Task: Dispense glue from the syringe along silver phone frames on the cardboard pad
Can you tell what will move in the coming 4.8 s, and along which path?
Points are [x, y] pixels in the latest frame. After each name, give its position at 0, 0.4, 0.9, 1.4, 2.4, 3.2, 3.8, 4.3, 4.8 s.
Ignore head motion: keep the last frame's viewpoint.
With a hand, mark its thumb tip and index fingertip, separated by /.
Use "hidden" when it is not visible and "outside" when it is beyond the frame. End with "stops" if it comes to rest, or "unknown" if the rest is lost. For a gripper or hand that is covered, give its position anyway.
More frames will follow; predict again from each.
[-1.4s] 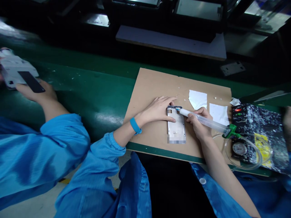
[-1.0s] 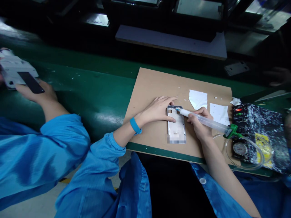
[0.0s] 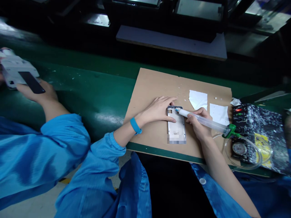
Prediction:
glue syringe with green cap: [206, 122] [205, 122] [204, 121] [204, 121] [204, 122] [213, 122] [220, 124] [216, 122] [218, 123]
silver phone frame: [176, 125] [176, 125] [176, 125] [176, 125] [176, 125] [177, 124] [185, 91] [194, 55] [194, 55]
left hand: [174, 121]/[178, 101] [174, 121]/[178, 101] [174, 121]/[178, 101] [174, 121]/[178, 101] [174, 121]/[178, 101] [175, 128]/[179, 99] [155, 91]/[152, 81] [127, 72]/[119, 63] [109, 56]/[88, 45]
right hand: [186, 113]/[193, 117] [186, 113]/[192, 117] [185, 113]/[191, 116] [185, 113]/[192, 116] [185, 113]/[192, 116] [195, 110]/[199, 114] [207, 108]/[209, 114] [204, 110]/[206, 115] [204, 111]/[208, 117]

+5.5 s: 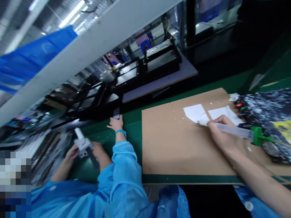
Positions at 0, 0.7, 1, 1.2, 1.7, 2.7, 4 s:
glue syringe with green cap: [231, 130] [227, 129] [226, 129] [226, 132] [210, 135] stops
silver phone frame: [130, 120] [159, 124] [163, 122] [173, 134] [182, 150] stops
right hand: [208, 122]/[213, 126] [206, 122]/[212, 126] [206, 122]/[212, 127] [202, 124]/[208, 127] [187, 135]/[196, 133] stops

